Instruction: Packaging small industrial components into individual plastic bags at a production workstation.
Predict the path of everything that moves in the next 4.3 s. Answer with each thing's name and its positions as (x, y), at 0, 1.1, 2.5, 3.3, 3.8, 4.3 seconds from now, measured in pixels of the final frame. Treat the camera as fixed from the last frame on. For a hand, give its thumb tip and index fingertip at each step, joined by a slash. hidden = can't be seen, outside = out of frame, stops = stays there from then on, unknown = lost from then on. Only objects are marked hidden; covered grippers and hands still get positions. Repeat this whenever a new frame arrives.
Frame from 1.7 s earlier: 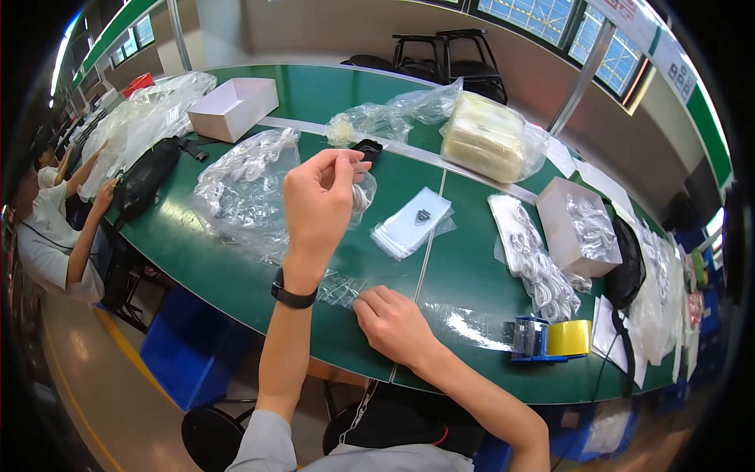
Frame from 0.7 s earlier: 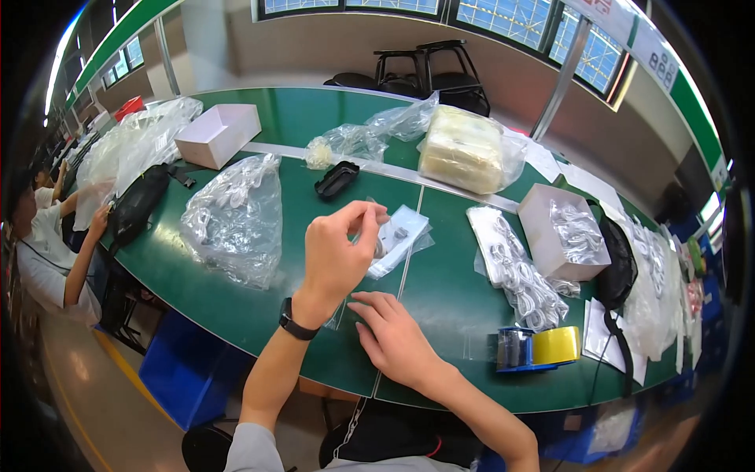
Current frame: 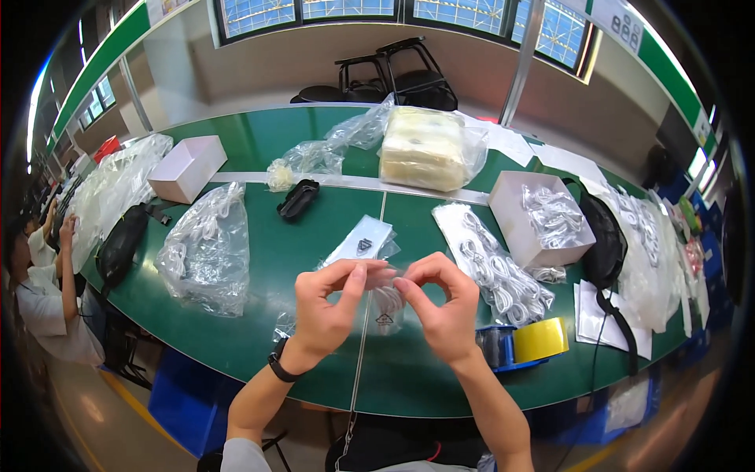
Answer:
clear bag with coiled white cable: (386, 302) (401, 319) (413, 335) hidden hidden hidden
clear bag with coiled white cable: hidden hidden hidden hidden (426, 229) (389, 311)
left hand: (363, 267)/(379, 263) (380, 286)/(390, 277) (388, 307)/(390, 298) (377, 281)/(379, 274) (390, 276)/(392, 262) (395, 282)/(405, 277)
right hand: (400, 285)/(408, 281) (430, 289)/(425, 281) (424, 305)/(427, 293) (483, 250)/(496, 244) (448, 254)/(455, 251) (396, 265)/(410, 251)

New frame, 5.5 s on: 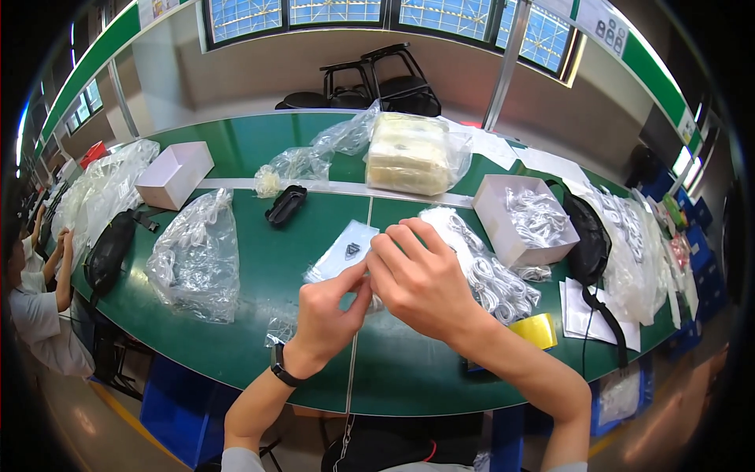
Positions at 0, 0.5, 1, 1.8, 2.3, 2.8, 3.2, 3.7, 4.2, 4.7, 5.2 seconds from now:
clear bag with coiled white cable: (375, 300) (360, 276) (304, 252) (297, 246) (311, 252) (385, 300) (403, 312) (410, 340) (412, 319) (409, 330) (479, 299)
thin clear peel-off strip: hidden (401, 230) (359, 277) (308, 333) hidden hidden hidden hidden hidden hidden hidden
left hand: (371, 281)/(370, 260) (346, 255)/(351, 247) (282, 224)/(292, 216) (276, 219)/(285, 211) (298, 227)/(306, 219) (365, 273)/(374, 264) (373, 301)/(382, 291) (372, 335)/(382, 328) (379, 322)/(386, 314) (400, 319)/(404, 300) (395, 323)/(407, 317)
right hand: (385, 278)/(383, 259) (416, 219)/(409, 218) (359, 285)/(358, 284) (321, 341)/(320, 336) (326, 355)/(327, 347) (401, 282)/(405, 280) (423, 297)/(423, 289) (441, 344)/(430, 336) (434, 318)/(436, 303) (418, 324)/(420, 314) (509, 268)/(504, 267)

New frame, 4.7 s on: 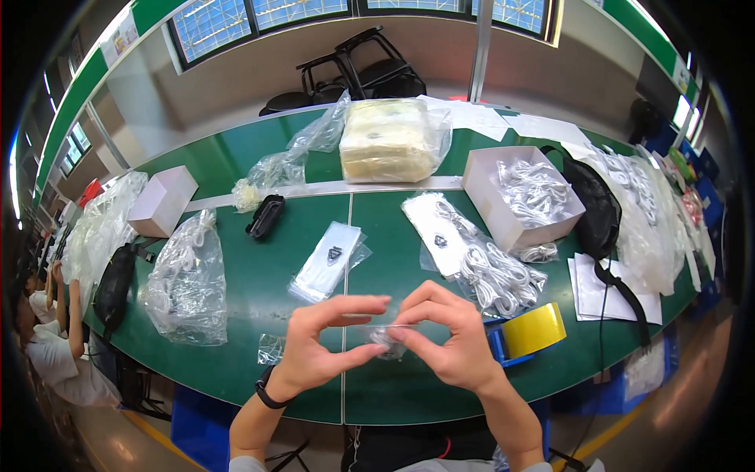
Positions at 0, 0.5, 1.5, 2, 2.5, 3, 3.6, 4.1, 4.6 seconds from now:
clear bag with coiled white cable: (386, 342) (464, 301) hidden hidden hidden hidden hidden hidden hidden
clear bag with coiled white cable: hidden hidden (404, 201) (348, 307) (348, 313) (343, 301) (347, 302) (320, 307) (338, 291)
left hand: (376, 330)/(378, 310) (374, 333)/(387, 325) (354, 288)/(365, 270) (336, 280)/(348, 273) (339, 281)/(349, 281) (340, 294)/(341, 277) (347, 299)/(345, 288) (336, 291)/(337, 281) (320, 285)/(329, 276)
right hand: (396, 334)/(397, 324) (497, 261)/(490, 261) (429, 224)/(430, 210) (345, 300)/(341, 283) (351, 286)/(340, 264) (362, 287)/(345, 270) (364, 291)/(361, 282) (347, 280)/(345, 278) (390, 236)/(387, 236)

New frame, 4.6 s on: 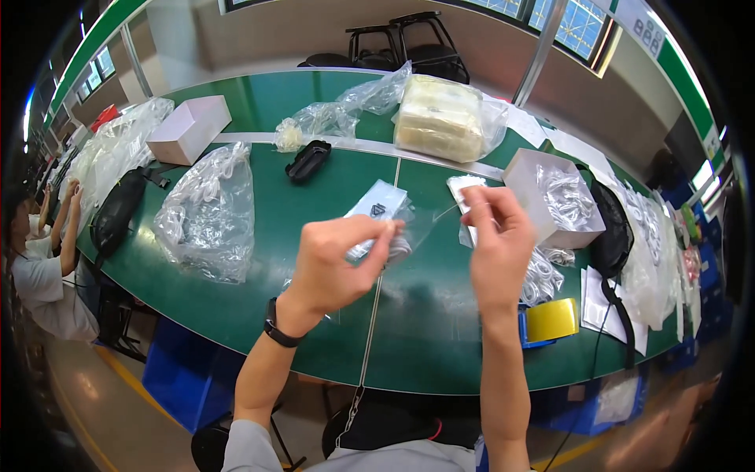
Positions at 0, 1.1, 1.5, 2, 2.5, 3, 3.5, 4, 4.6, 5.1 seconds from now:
clear bag with coiled white cable: (400, 242) (338, 217) (341, 215) (382, 225) (409, 283) (418, 287) (434, 320) (437, 285) (439, 305) (491, 251)
left hand: (384, 233)/(394, 226) (322, 183)/(334, 177) (325, 185)/(340, 182) (357, 209)/(371, 202) (392, 250)/(406, 241) (398, 264)/(401, 258) (393, 299)/(414, 300) (416, 294)/(422, 287) (423, 283)/(437, 274) (412, 265)/(425, 259)
right hand: (463, 201)/(456, 200) (326, 353)/(327, 318) (348, 329)/(344, 303) (407, 249)/(414, 213) (425, 263)/(429, 264) (444, 271)/(440, 263) (467, 301)/(451, 296) (457, 293)/(450, 276) (453, 293)/(458, 284) (521, 224)/(527, 227)

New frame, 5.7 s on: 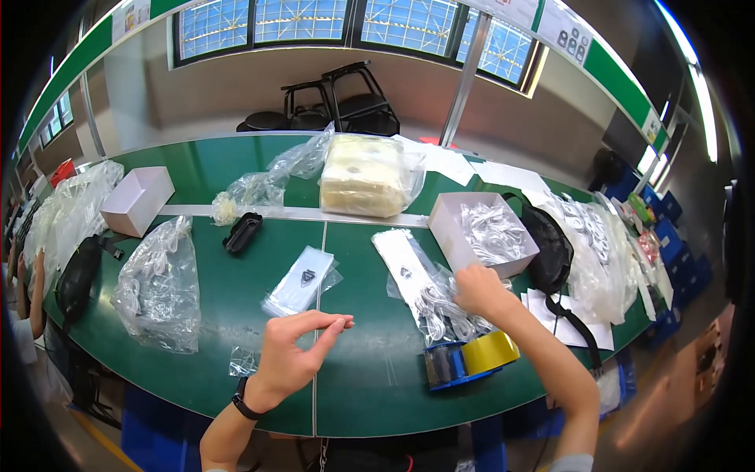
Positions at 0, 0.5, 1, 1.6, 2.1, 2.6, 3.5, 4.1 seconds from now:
clear bag with coiled white cable: (449, 289) (443, 258) (425, 251) (316, 315) (325, 320) (331, 314) (268, 295) (309, 312)
left hand: (337, 323)/(345, 319) (329, 314)/(338, 303) (330, 312)/(337, 295) (315, 298)/(319, 288) (321, 307)/(319, 292) (317, 300)/(322, 295) (253, 262)/(263, 259) (297, 286)/(305, 282)
right hand: (459, 293)/(464, 288) (456, 259)/(463, 255) (424, 260)/(432, 251) (325, 312)/(332, 292) (332, 300)/(324, 287) (362, 253)/(362, 256) (296, 373)/(296, 365) (329, 314)/(336, 305)

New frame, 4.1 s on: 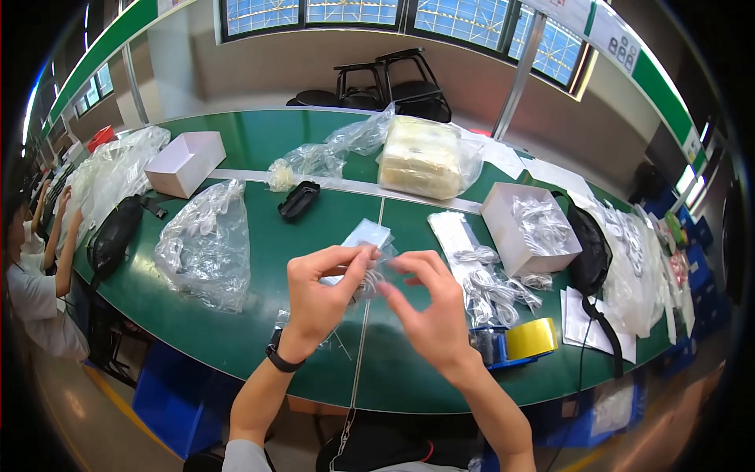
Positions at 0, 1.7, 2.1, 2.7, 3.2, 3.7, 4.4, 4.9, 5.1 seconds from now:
clear bag with coiled white cable: (369, 280) (498, 273) hidden hidden hidden hidden hidden hidden hidden
clear bag with coiled white cable: hidden hidden hidden (413, 291) (374, 290) (389, 298) (391, 300) (391, 288) (378, 283)
left hand: (361, 252)/(369, 249) (400, 311)/(407, 298) (398, 301)/(404, 287) (393, 281)/(394, 253) (373, 269)/(379, 266) (371, 269)/(372, 263) (385, 287)/(387, 276) (377, 271)/(379, 270) (361, 255)/(365, 251)
right hand: (390, 283)/(397, 274) (522, 244)/(524, 236) (486, 245)/(482, 230) (422, 284)/(414, 256) (391, 300)/(400, 255) (407, 269)/(411, 265) (403, 285)/(398, 265) (442, 240)/(442, 235) (463, 250)/(457, 250)

